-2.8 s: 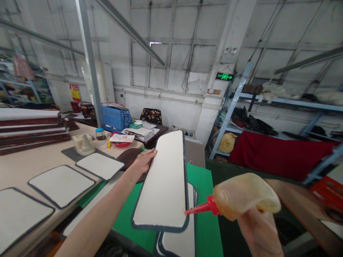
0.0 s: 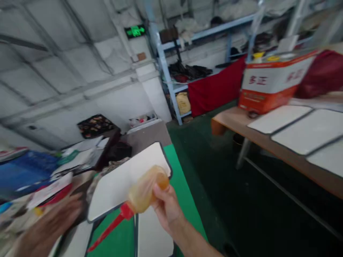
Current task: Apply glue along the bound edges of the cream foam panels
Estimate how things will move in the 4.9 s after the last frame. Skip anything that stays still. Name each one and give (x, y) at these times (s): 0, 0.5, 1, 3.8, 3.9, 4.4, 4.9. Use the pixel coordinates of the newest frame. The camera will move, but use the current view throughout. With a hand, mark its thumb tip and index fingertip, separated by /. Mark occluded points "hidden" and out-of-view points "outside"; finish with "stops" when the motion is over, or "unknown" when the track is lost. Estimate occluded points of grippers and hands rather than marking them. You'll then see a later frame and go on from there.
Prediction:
glue squeeze bottle with red nozzle: (146, 191) (152, 194) (181, 125) (129, 184) (131, 184) (120, 185) (122, 183)
cream foam panel with dark edge: (124, 182) (107, 202) outside outside outside outside outside
right hand: (153, 187)/(151, 179) (162, 187)/(158, 179) (184, 124)/(184, 120) (124, 193)/(135, 172) (125, 193)/(140, 165) (114, 194)/(130, 169) (117, 192)/(132, 172)

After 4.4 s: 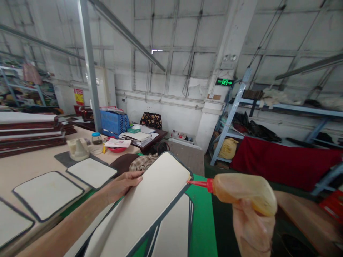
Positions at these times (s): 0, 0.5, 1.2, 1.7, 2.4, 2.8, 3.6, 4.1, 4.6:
glue squeeze bottle with red nozzle: (241, 191) (232, 189) (222, 192) (221, 198) (220, 215) (222, 230) (198, 219) (197, 191) hidden
cream foam panel with dark edge: (144, 206) (143, 208) (142, 211) (146, 211) (148, 198) (146, 191) (157, 201) (154, 203) (149, 204)
left hand: (145, 179)/(153, 175) (146, 180)/(152, 174) (146, 177)/(150, 172) (148, 174)/(151, 169) (148, 166)/(149, 163) (145, 163)/(144, 162) (155, 179)/(160, 168) (154, 180)/(161, 167) (148, 183)/(155, 168)
right hand: (242, 195)/(252, 186) (232, 192)/(241, 187) (224, 195)/(229, 190) (223, 201)/(223, 196) (223, 220)/(224, 208) (226, 228)/(227, 212) (206, 220)/(213, 198) (201, 195)/(209, 181) unknown

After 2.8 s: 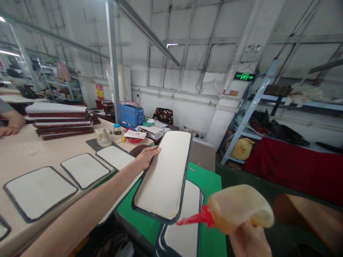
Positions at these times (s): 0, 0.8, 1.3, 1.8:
glue squeeze bottle with red nozzle: (237, 208) (213, 200) (213, 177) hidden
cream foam panel with dark edge: (165, 173) (177, 181) (175, 181) (171, 182)
left hand: (165, 150)/(164, 149) (175, 162)/(178, 155) (176, 163)/(180, 154) (170, 165)/(174, 154)
right hand: (241, 206)/(242, 196) (221, 200)/(228, 185) (218, 180)/(224, 170) unknown

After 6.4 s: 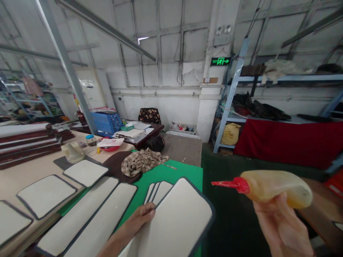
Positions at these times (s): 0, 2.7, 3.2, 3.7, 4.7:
glue squeeze bottle with red nozzle: (272, 187) outside outside outside outside
cream foam panel with dark edge: (173, 225) (288, 186) (320, 191) (329, 184) (268, 171)
stack of cream foam panels: (157, 194) (317, 165) (328, 165) (337, 171) (337, 171)
left hand: (156, 211)/(155, 216) (282, 176)/(271, 177) (312, 179)/(290, 174) (320, 169)/(312, 171) (262, 152)/(251, 149)

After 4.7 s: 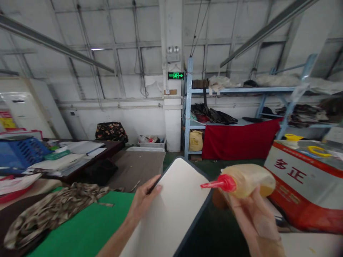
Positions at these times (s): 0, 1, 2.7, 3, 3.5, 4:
glue squeeze bottle with red nozzle: (245, 180) (171, 167) (187, 180) (187, 181) (188, 183) (183, 178)
cream foam panel with dark edge: (169, 213) outside outside outside outside (76, 250)
left hand: (163, 186)/(163, 178) (70, 223)/(96, 206) (79, 210)/(101, 197) (74, 211)/(96, 197) (71, 209)/(91, 193) (75, 204)/(89, 189)
right hand: (255, 179)/(244, 174) (170, 170)/(174, 157) (184, 185)/(193, 178) (184, 187)/(191, 170) (185, 190)/(194, 173) (180, 182)/(191, 168)

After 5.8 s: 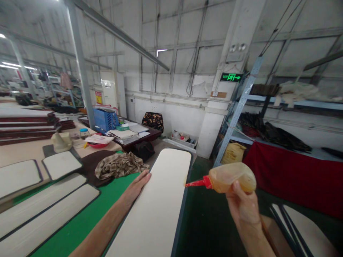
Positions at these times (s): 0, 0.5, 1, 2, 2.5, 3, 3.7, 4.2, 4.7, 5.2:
glue squeeze bottle with red nozzle: (230, 178) (227, 185) (225, 191) (223, 198) (227, 202) (214, 202) (180, 186) (201, 184) (219, 198) (240, 167)
cream foam panel with dark edge: (155, 207) (155, 207) (153, 206) (149, 183) (151, 178) (153, 174) (161, 165) (179, 168) (164, 178) (149, 196)
left hand: (152, 174)/(152, 171) (153, 171)/(153, 169) (152, 168)/(153, 169) (141, 162)/(141, 165) unknown
right hand: (233, 179)/(236, 174) (229, 186)/(231, 181) (227, 193)/(227, 188) (224, 200)/(227, 195) (220, 205)/(236, 203) (209, 207)/(223, 199) (186, 188)/(183, 184) (208, 184)/(204, 181) (228, 196)/(221, 193) (243, 169)/(244, 163)

